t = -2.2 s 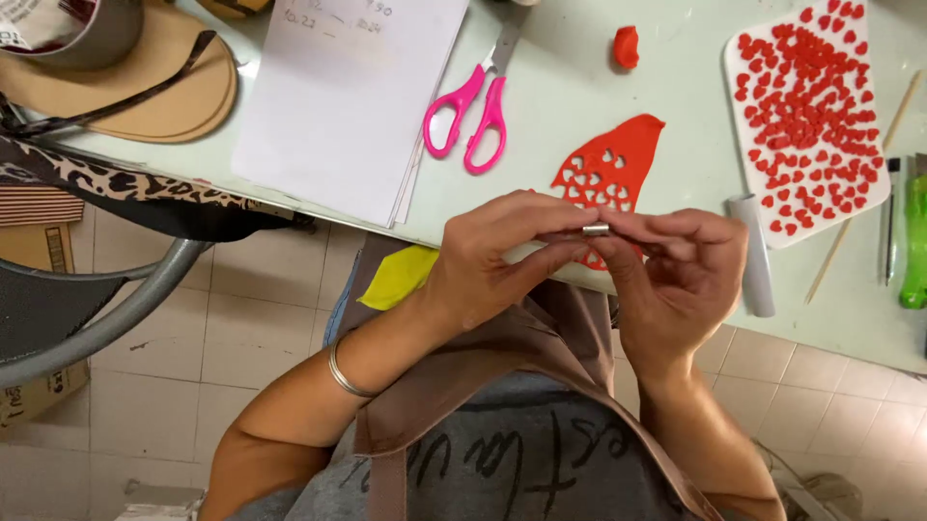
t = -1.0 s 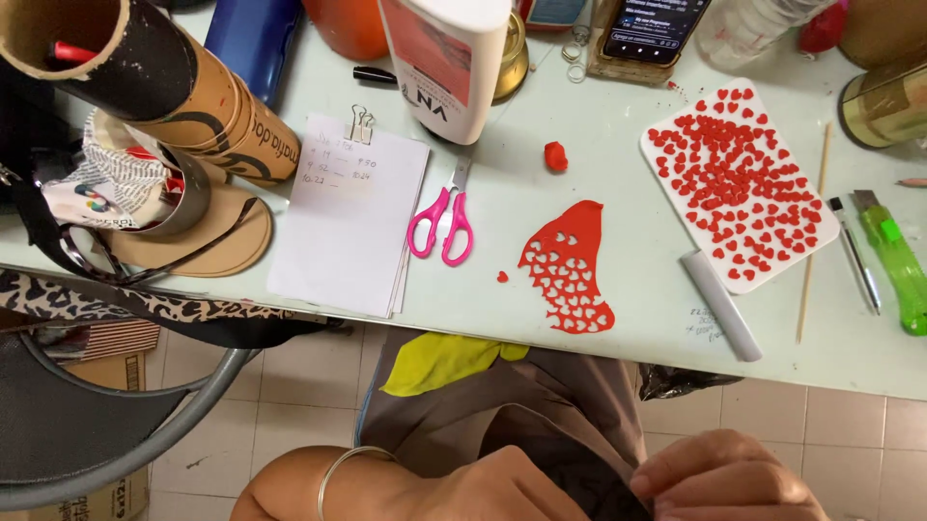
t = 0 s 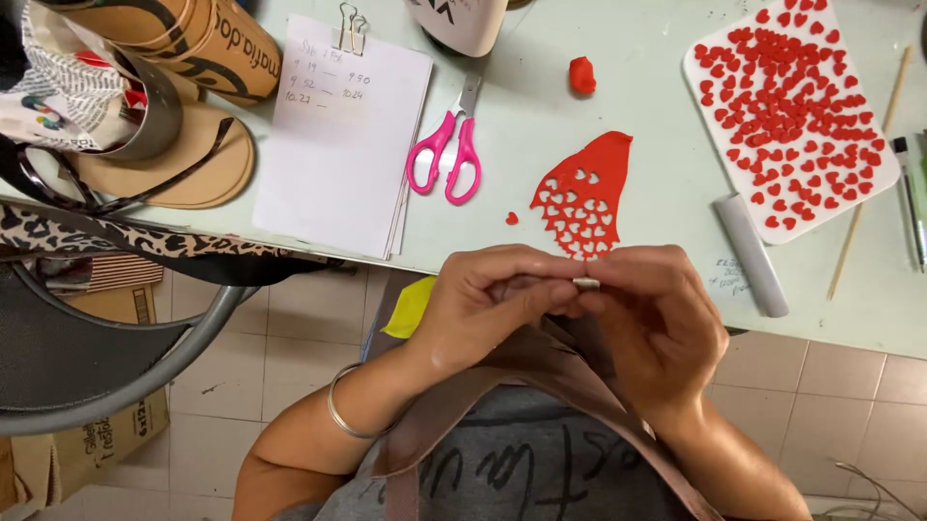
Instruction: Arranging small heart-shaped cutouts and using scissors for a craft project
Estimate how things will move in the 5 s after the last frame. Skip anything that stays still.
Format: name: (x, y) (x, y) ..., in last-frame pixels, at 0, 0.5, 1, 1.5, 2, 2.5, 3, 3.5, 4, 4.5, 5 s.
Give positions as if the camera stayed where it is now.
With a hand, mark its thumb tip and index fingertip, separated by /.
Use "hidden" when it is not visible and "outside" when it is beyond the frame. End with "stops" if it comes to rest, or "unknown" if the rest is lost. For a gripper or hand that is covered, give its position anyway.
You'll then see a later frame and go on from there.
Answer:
white tray of red hearts: (791, 116) (791, 116) (791, 116) (791, 116) (791, 116) (791, 116) (791, 116) (791, 116) (794, 110) (826, 124) (826, 129)
wooden skewer: (869, 177) (869, 177) (869, 177) (869, 177) (869, 177) (869, 177) (869, 177) (885, 182) (924, 262) (861, 218) (860, 201)
gray rolling pin: (750, 256) (750, 256) (750, 256) (750, 256) (750, 256) (750, 256) (750, 256) (757, 249) (708, 232) (681, 207) (675, 198)
small metal heart cutter: (587, 284) (589, 267) (626, 267) hidden hidden hidden hidden hidden hidden hidden hidden
small red heart cutout: hidden (563, 264) (552, 244) (561, 261) (600, 274) (789, 222) (791, 220) hidden hidden hidden hidden
left hand: (569, 298)/(586, 273) (551, 263)/(582, 251) (538, 244)/(570, 216) (544, 259)/(535, 234) (576, 275)/(568, 246) (568, 270)/(560, 246) (549, 263)/(541, 241) (767, 355)/(792, 296) (787, 321)/(781, 235) (761, 299)/(760, 224) (757, 290)/(749, 216)
right hand: (592, 293)/(600, 273) (594, 277)/(599, 256) (643, 253)/(629, 256) (568, 271)/(586, 249) (618, 278)/(623, 267) (797, 227)/(801, 223) (820, 198)/(832, 199) (894, 254)/(899, 264) outside (820, 300)/(839, 269) (813, 287)/(840, 255)

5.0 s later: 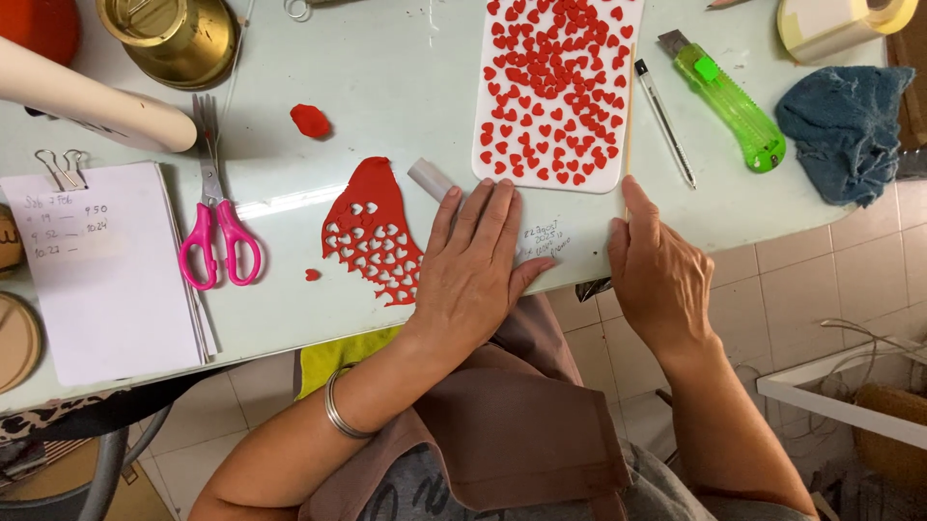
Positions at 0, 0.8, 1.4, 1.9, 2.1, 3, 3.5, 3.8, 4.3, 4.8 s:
wooden skewer: (630, 130) (624, 118) (618, 114) (626, 150) (623, 163) (542, 186) (539, 172) (538, 161) (533, 162) (534, 151)
gray rolling pin: (452, 198) (446, 197) (440, 196) (430, 187) (437, 197) stops
left hand: (555, 256)/(517, 192) (551, 252)/(511, 190) (547, 246)/(510, 185) (548, 222)/(506, 148) (573, 256)/(544, 193) (572, 262)/(536, 196) stops
right hand: (622, 225)/(634, 186) (615, 208)/(619, 167) (609, 202)/(613, 163) (641, 229)/(648, 200) (653, 228)/(660, 193) (613, 254)/(595, 229) (603, 235)/(590, 218) (599, 222)/(589, 211) (594, 224)/(583, 218) (570, 225)/(583, 221)

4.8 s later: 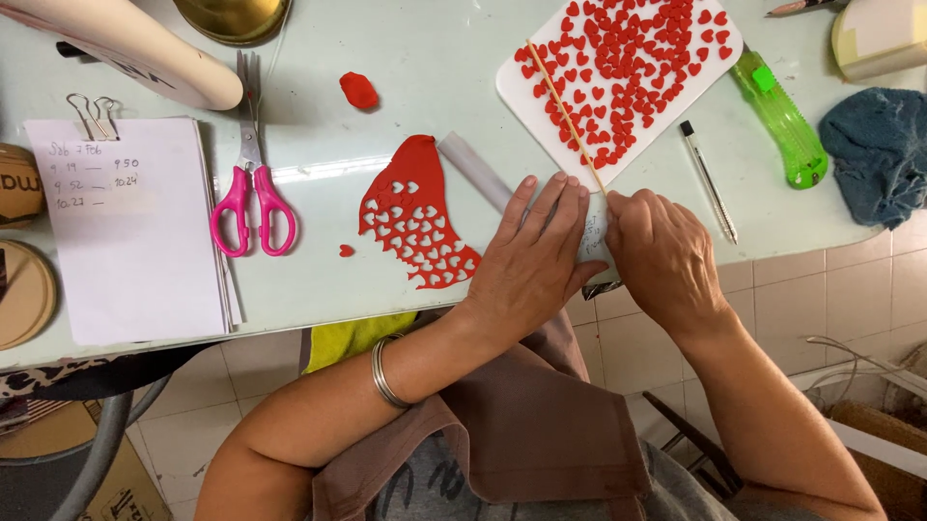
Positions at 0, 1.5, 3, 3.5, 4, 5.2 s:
white tray of red hearts: (618, 77) (611, 80) (601, 103) (579, 114) stops
wooden skewer: (581, 142) (628, 129) (697, 129) (658, 155) (642, 167) (642, 167)
left hand: (614, 259)/(583, 190) (624, 274)/(598, 202) (499, 135)/(528, 86) (302, 227)/(283, 196) (334, 260)/(327, 245) (425, 139)/(437, 127)
right hand: (610, 221)/(624, 217) (644, 210)/(656, 207) (673, 223)/(686, 187) (665, 192)/(672, 184) (481, 250)/(484, 246) (531, 276)/(535, 265)

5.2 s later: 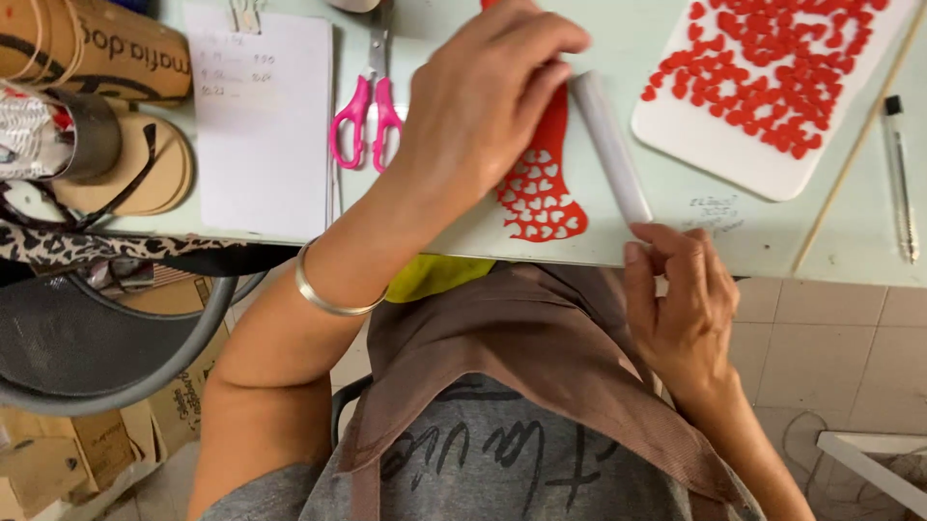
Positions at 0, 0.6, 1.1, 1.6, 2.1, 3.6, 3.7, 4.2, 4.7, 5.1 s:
small metal heart cutter: hidden (590, 199) (544, 184) (535, 174) (538, 175) (557, 215) (555, 219) (560, 216) (549, 342) (571, 269)
small red heart cutout: hidden hidden hidden hidden hidden (550, 216) (548, 221) (549, 219) (547, 242) (545, 266)
left hand: (560, 63)/(578, 50) (513, 189)/(508, 156) (505, 185)/(499, 158) (498, 183)/(494, 159) (499, 182)/(495, 158) (533, 234)/(526, 198) (533, 232)/(533, 198) (534, 232)/(537, 207) (518, 349)/(536, 318) (525, 270)/(562, 251)
right hand: (636, 245)/(643, 233) (595, 202)/(588, 182) (556, 183)/(546, 172) (563, 179)/(539, 173) (566, 177)/(540, 173) (583, 215)/(570, 201) (580, 216)/(565, 204) (582, 217)/(579, 199) (543, 344)/(575, 323) (570, 290)/(585, 257)

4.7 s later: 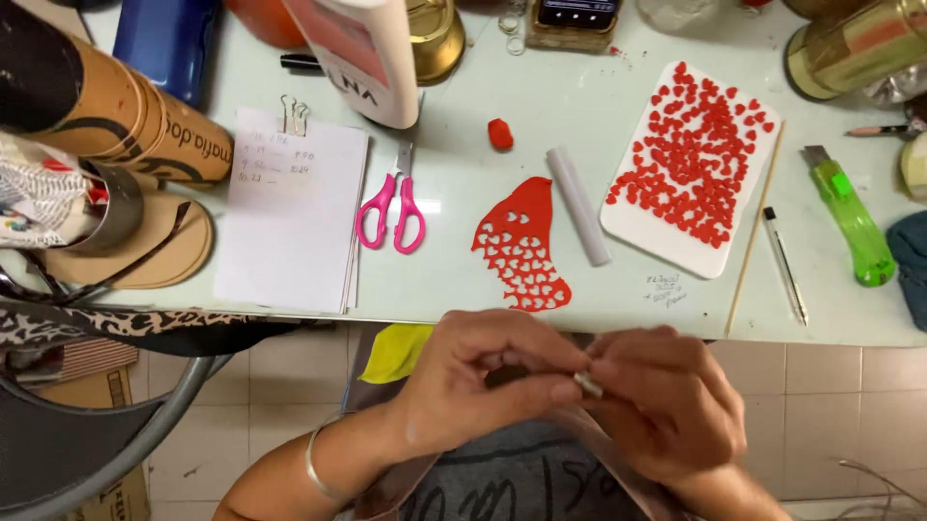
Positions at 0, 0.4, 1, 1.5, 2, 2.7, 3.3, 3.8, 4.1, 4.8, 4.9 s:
small metal heart cutter: (587, 385) (593, 328) (593, 291) hidden hidden hidden hidden hidden hidden hidden hidden
small red heart cutout: (562, 310) (572, 326) (571, 296) (570, 292) (571, 292) (572, 291) (574, 288) (574, 292) (490, 299) (377, 301) (372, 305)
left hand: (565, 391)/(577, 365) (558, 329)/(582, 314) (561, 297)/(569, 289) (559, 289)/(565, 285) (560, 290)/(565, 290) (566, 298)/(567, 288) (569, 299)/(569, 289) (570, 301)/(570, 289) (483, 302)/(487, 294) (370, 313)/(381, 308) (366, 315)/(375, 314)
right hand: (577, 390)/(603, 369) (596, 343)/(602, 318) (603, 304)/(590, 286) (572, 297)/(584, 279) (579, 291)/(582, 277) (585, 286)/(586, 277) (592, 293)/(585, 278) (582, 295)/(581, 285) (531, 255)/(513, 235) (371, 224)/(410, 183) (386, 216)/(423, 177)

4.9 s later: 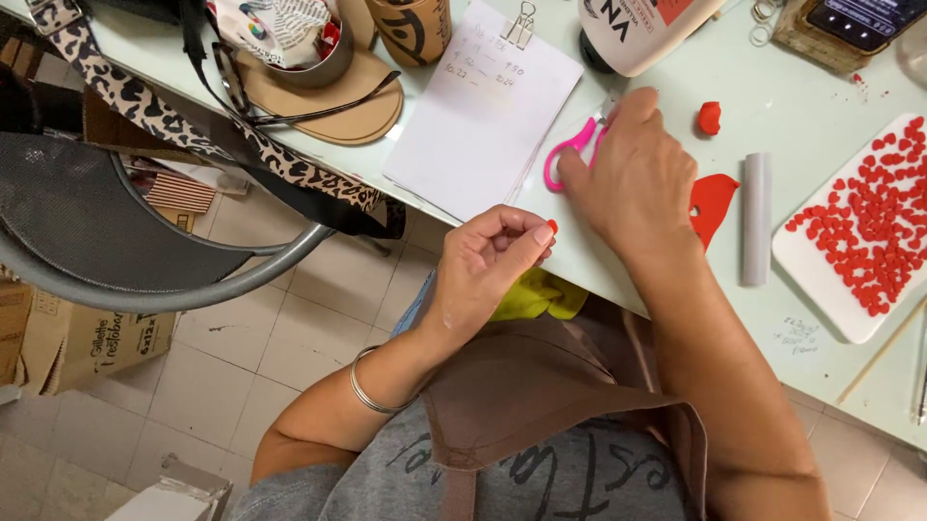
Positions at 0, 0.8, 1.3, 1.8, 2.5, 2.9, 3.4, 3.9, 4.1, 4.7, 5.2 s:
pink-handled scissors: (594, 133) (642, 278) (603, 291) (603, 288) (603, 289) (601, 290) (600, 292) (606, 126) (581, 116) (566, 140) (566, 140)
small red heart cutout: (552, 226) (576, 220) (589, 219) (595, 224) (593, 225) (591, 227) (584, 224) (551, 226) (525, 222) (534, 225) (653, 275)
left hand: (546, 233)/(548, 237) (570, 228)/(573, 228) (583, 230)/(584, 226) (587, 235)/(585, 234) (583, 237)/(585, 236) (582, 237)/(583, 233) (575, 234)/(578, 230) (542, 235)/(546, 233) (519, 234)/(521, 228) (530, 235)/(534, 230) (606, 272)/(608, 276)
right hand: (564, 152)/(621, 126) (635, 335)/(629, 268) (603, 356)/(594, 274) (600, 356)/(597, 272) (598, 356)/(592, 275) (596, 355)/(592, 276) (597, 357)/(596, 280) (631, 156)/(616, 115) (614, 138)/(602, 117) (574, 214)/(563, 195) (663, 278)/(658, 270)

